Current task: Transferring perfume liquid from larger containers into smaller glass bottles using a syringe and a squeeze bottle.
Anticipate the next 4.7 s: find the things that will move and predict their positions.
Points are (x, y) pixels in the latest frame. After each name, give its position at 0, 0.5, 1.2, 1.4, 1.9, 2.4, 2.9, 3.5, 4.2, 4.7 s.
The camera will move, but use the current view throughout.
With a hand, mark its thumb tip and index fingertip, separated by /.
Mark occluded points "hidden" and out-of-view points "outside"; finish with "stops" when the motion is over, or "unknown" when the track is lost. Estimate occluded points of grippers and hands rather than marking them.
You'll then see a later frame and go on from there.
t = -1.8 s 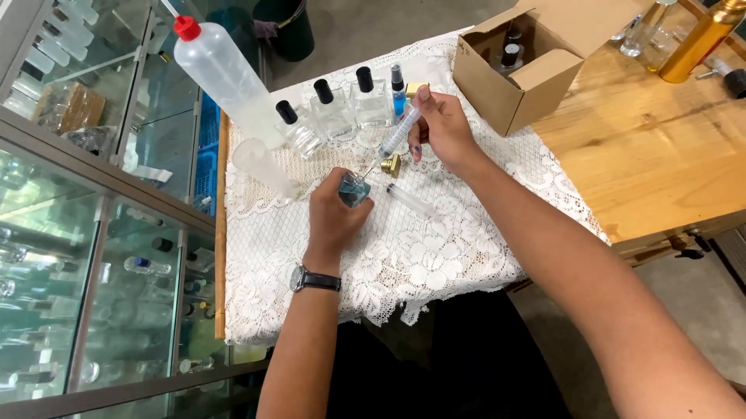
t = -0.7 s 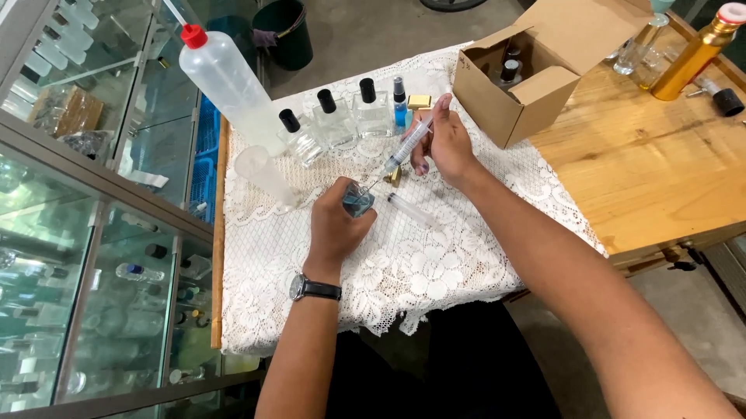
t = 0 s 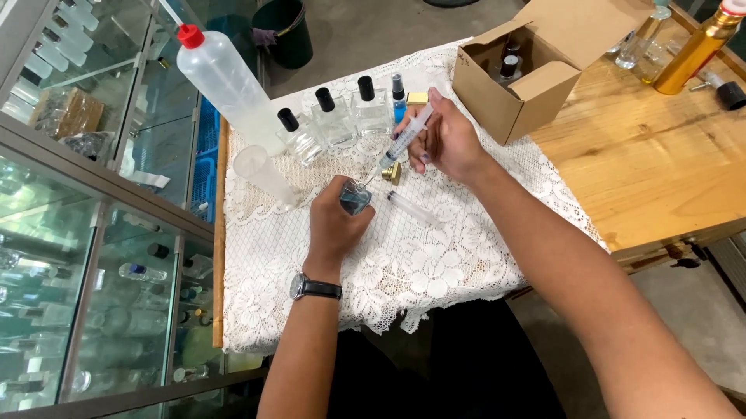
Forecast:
clear plastic syringe with long needle: (408, 135) (417, 139) (413, 144) (407, 148) (430, 135) (444, 122) (439, 127) (416, 141) (433, 127) (431, 122)
right hand: (442, 87)/(398, 131) (449, 95)/(423, 130) (438, 110)/(425, 129) (423, 130)/(410, 136) (468, 102)/(425, 128) (492, 85)/(435, 129) (482, 82)/(450, 128) (442, 113)/(413, 128) (479, 94)/(423, 132) (466, 76)/(423, 117)

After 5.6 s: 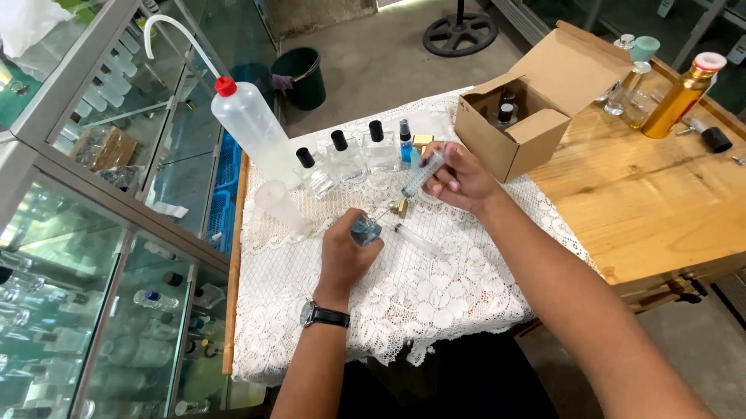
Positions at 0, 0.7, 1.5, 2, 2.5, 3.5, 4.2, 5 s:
right hand: (447, 144)/(421, 161) (483, 128)/(422, 158) (450, 129)/(419, 148) (466, 127)/(436, 153) (451, 127)/(420, 156) (471, 135)/(430, 164) (448, 138)/(418, 160) (451, 148)/(427, 163)

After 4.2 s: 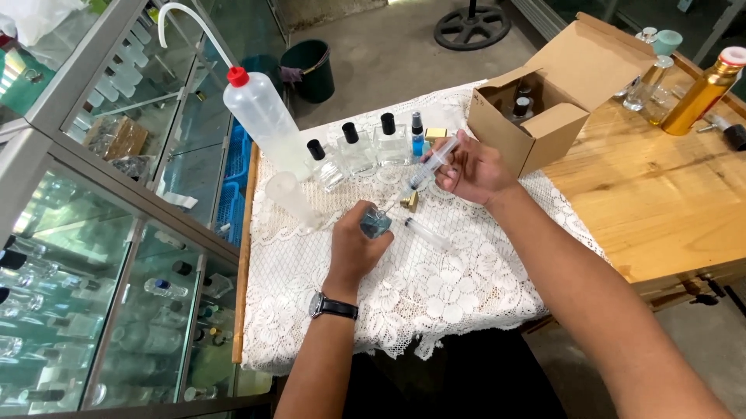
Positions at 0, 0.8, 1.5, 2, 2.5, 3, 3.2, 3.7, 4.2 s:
clear plastic syringe with long needle: (432, 163) (442, 168) (437, 160) (428, 169) (433, 163) (449, 149) (452, 145) (716, 192) (716, 192)
right hand: (462, 130)/(431, 152) (466, 141)/(440, 155) (469, 119)/(430, 152) (446, 136)/(430, 149) (459, 125)/(436, 151) (492, 113)/(456, 139) (494, 109)/(458, 132) (431, 150)/(432, 168) (488, 113)/(504, 136)

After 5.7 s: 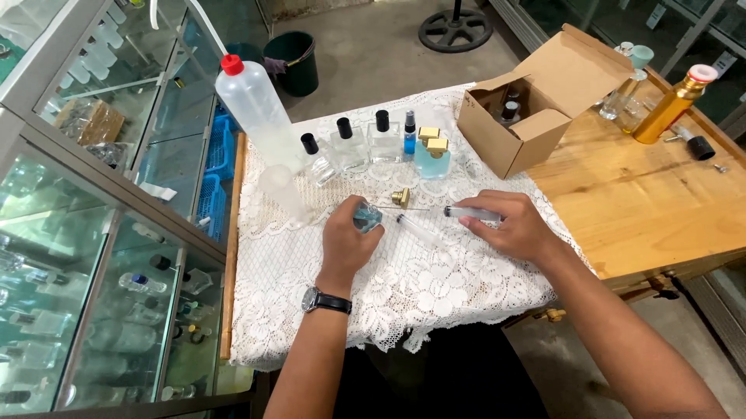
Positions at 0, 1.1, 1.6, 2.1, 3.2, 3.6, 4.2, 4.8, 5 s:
clear plastic syringe with long needle: (473, 213) (437, 175) (445, 171) (455, 167) (439, 167) (438, 169) (474, 153) (449, 279) (438, 295)
left hand: (375, 226)/(368, 206) (376, 227)/(375, 210) (378, 227)/(375, 210) (379, 229)/(376, 211) (383, 228)/(374, 210) (379, 228)/(376, 208) (377, 212)/(358, 197) (359, 213)/(330, 197) (429, 241)/(451, 240)
right hand: (462, 216)/(455, 208) (456, 152)/(424, 168) (478, 145)/(421, 169) (499, 141)/(426, 168) (475, 135)/(440, 151) (467, 139)/(441, 150) (498, 189)/(485, 159) (456, 317)/(447, 290) (440, 320)/(457, 289)

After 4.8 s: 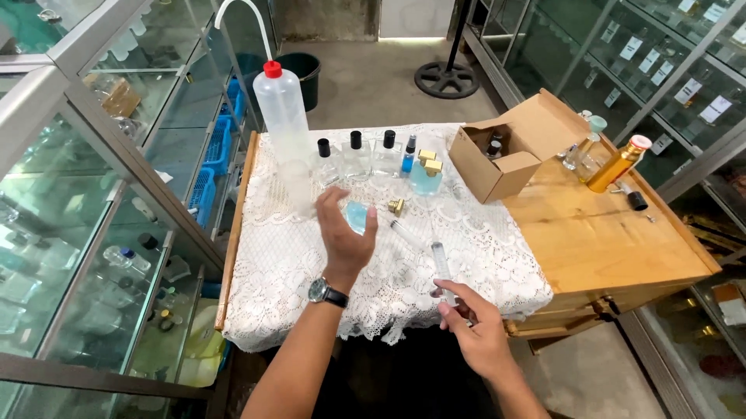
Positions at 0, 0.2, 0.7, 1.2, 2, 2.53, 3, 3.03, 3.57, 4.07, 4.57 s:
clear plastic syringe with long needle: (442, 269) (436, 275) (436, 293) (438, 272) (483, 254) hidden hidden hidden hidden (440, 245) (440, 245)
plastic squeeze bottle with red cap: (284, 118) (284, 118) (284, 118) (284, 118) (284, 118) (284, 118) (288, 118) (287, 117) (287, 113) (367, 24) (554, 172)
left hand: (372, 207)/(350, 190) (432, 233)/(447, 237) (425, 224)/(430, 228) (420, 226)/(430, 232) (311, 188)/(272, 177) (295, 198)/(278, 196) (308, 209)/(288, 198) (308, 209)/(288, 198) (310, 196)/(263, 180) (355, 227)/(338, 209) (373, 237)/(350, 202)
right hand: (441, 306)/(434, 285) (429, 306)/(445, 282) (425, 327)/(446, 355) (432, 287)/(439, 313) (489, 276)/(491, 281) (387, 157)/(395, 139) (271, 121)/(317, 82) (269, 123)/(311, 83) (268, 123)/(293, 92) (357, 14)/outside (564, 193)/(573, 152)

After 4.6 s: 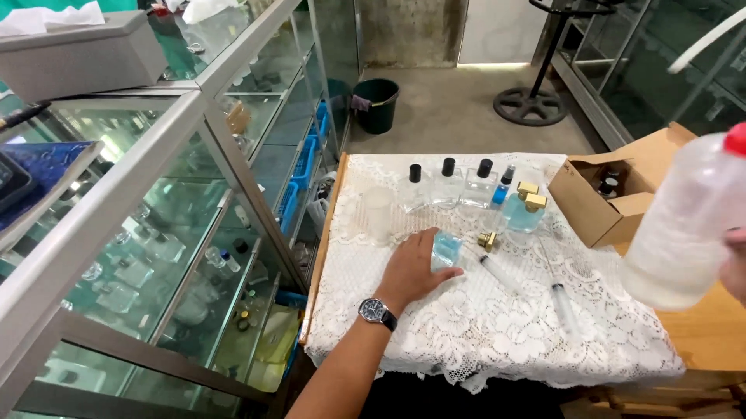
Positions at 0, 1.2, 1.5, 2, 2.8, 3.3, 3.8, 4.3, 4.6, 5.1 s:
small square glass perfume bottle with blue liquid: (445, 249) (456, 226) (453, 217) (452, 209) (451, 207) (455, 213) (460, 214) (459, 220) stops
plastic squeeze bottle with red cap: (688, 221) (595, 244) (573, 243) (560, 244) (555, 242) (559, 243) (551, 242) stops
left hand: (462, 273)/(438, 233) (480, 230)/(463, 226) (476, 220)/(461, 217) (472, 215)/(462, 208) (473, 208)/(464, 206) (475, 217)/(467, 212) (480, 219)/(471, 216) (479, 220)/(469, 217) (480, 222)/(471, 218) (482, 224)/(475, 219)
right hand: (702, 248)/(718, 199) (576, 269)/(594, 211) (550, 267)/(568, 221) (538, 266)/(557, 223) (533, 270)/(552, 219) (539, 269)/(557, 221) (532, 274)/(550, 222) stops

